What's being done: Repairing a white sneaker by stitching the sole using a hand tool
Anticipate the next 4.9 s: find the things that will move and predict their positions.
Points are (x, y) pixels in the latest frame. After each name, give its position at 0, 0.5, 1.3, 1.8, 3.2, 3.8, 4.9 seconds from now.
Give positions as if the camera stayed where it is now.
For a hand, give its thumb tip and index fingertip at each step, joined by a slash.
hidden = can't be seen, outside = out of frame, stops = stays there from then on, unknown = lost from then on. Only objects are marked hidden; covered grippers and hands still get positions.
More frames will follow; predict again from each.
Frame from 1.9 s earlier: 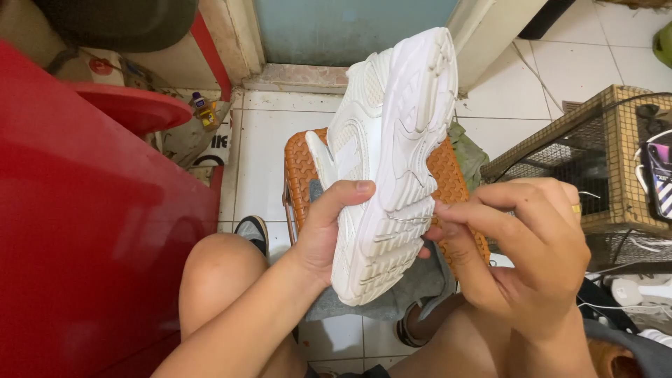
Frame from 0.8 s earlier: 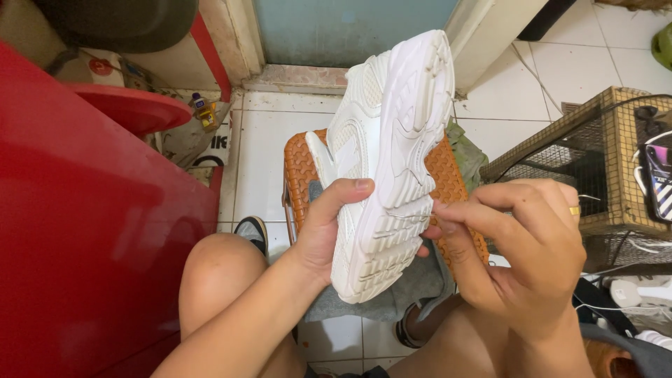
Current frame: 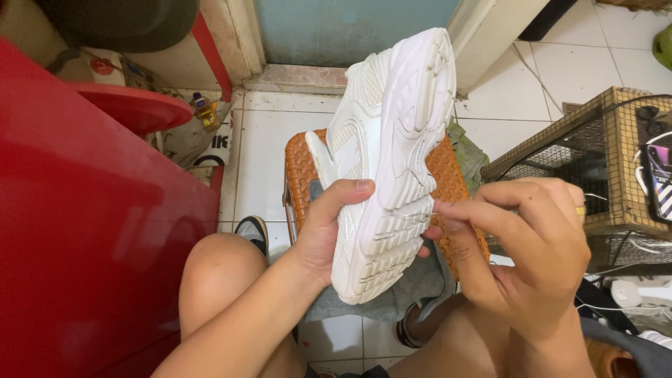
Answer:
white sneaker: (385, 163) (386, 162) (382, 165) (341, 147) (295, 134) (348, 192) (282, 113)
thin metal stitching awl: (429, 214) (431, 213) (431, 216) (461, 179) (463, 163) (482, 202) (430, 188)
orange woven-pattern stool: (441, 189) (441, 189) (441, 189) (441, 189) (389, 177) (416, 216) (376, 248)
gray cloth: (404, 289) (404, 289) (404, 289) (404, 289) (373, 246) (389, 297) (390, 331)
left hand: (369, 190)/(425, 182) (370, 189)/(423, 182) (367, 192)/(425, 185) (356, 211)/(365, 159) (328, 152)/(311, 148) (389, 231)/(341, 199) (318, 159)/(310, 111)
right hand: (452, 206)/(443, 209) (456, 206)/(446, 207) (459, 216)/(449, 212) (498, 180)/(488, 189) (430, 172)/(461, 160) (452, 214)/(461, 203) (414, 220)/(414, 194)

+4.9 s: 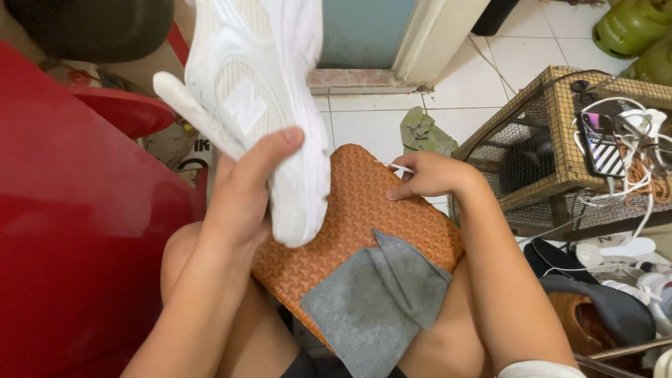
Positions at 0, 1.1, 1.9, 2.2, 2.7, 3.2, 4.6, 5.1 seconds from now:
white sneaker: (262, 100) (356, 156) (360, 174) stops
thin metal stitching awl: (401, 169) (385, 209) (397, 243) stops
orange woven-pattern stool: (357, 226) (416, 203) stops
left hand: (296, 134)/(286, 99) (326, 193)/(384, 185) (324, 205)/(387, 198) (327, 199)/(386, 196) stops
right hand: (389, 198)/(388, 177) (401, 212)/(390, 201) (402, 252)/(382, 249) (400, 248)/(379, 246) stops

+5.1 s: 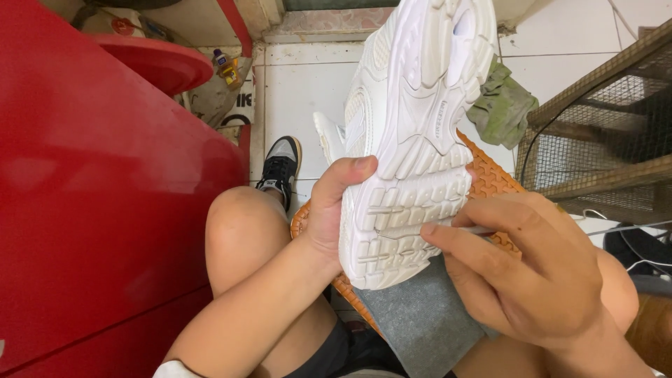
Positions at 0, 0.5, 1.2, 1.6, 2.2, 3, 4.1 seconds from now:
thin metal stitching awl: (452, 230) (451, 230) (453, 229) (454, 229) (456, 229) (453, 233) (455, 245)
left hand: (370, 164)/(435, 165) (370, 166)/(437, 164) (372, 165)/(436, 168) (373, 165)/(436, 167) (373, 166)/(438, 168) (371, 168)/(435, 165) (372, 187)/(435, 177)
right hand: (456, 231)/(429, 231) (454, 235)/(429, 232) (456, 230)/(431, 229) (458, 235)/(434, 229) (456, 238)/(439, 231) (458, 240)/(437, 234) (455, 248)/(433, 248)

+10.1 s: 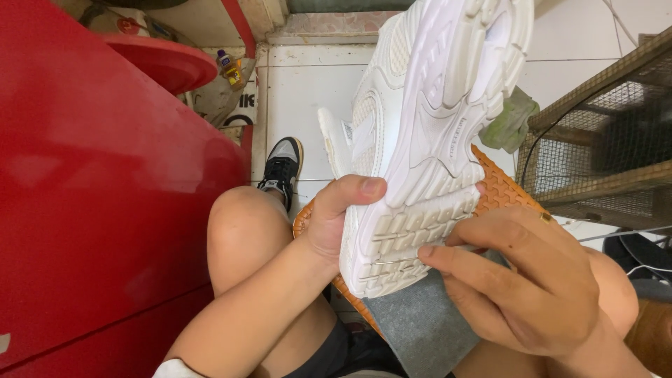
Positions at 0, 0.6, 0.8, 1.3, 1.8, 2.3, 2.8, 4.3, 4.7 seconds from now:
thin metal stitching awl: (452, 249) (453, 249) (453, 248) (452, 248) (453, 249) (454, 249) (461, 245) stops
right hand: (450, 260)/(428, 251) (451, 260)/(430, 254) (451, 259)/(429, 254) (449, 260)/(429, 254) (452, 259)/(430, 253) (453, 260)/(429, 252) (459, 254)/(436, 253) (457, 252)/(435, 254) (460, 241)/(439, 245)

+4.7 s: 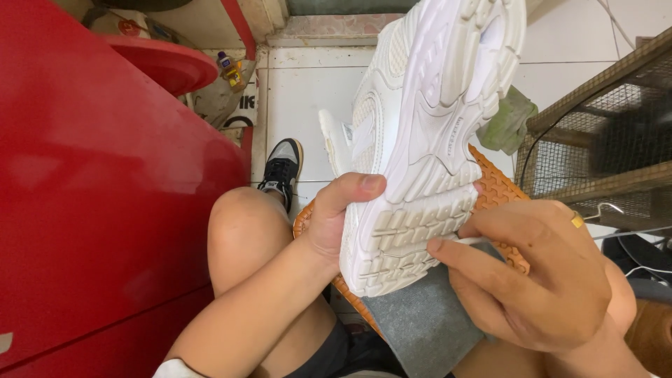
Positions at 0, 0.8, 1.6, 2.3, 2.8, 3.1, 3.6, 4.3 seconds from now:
thin metal stitching awl: (462, 242) (463, 244) (461, 242) (457, 237) (459, 229) (458, 227) (465, 229) (459, 227)
left hand: (377, 188)/(439, 179) (377, 186)/(434, 176) (377, 187)/(436, 176) (378, 182)/(439, 178) (378, 166)/(437, 168) (379, 166)/(434, 164) (378, 166)/(438, 171) (379, 167)/(434, 165)
right hand: (459, 242)/(438, 245) (457, 251)/(441, 250) (458, 244)/(438, 245) (455, 242)/(434, 241) (456, 232)/(435, 231) (452, 231)/(432, 227) (458, 227)/(442, 230) (453, 232)/(432, 226)

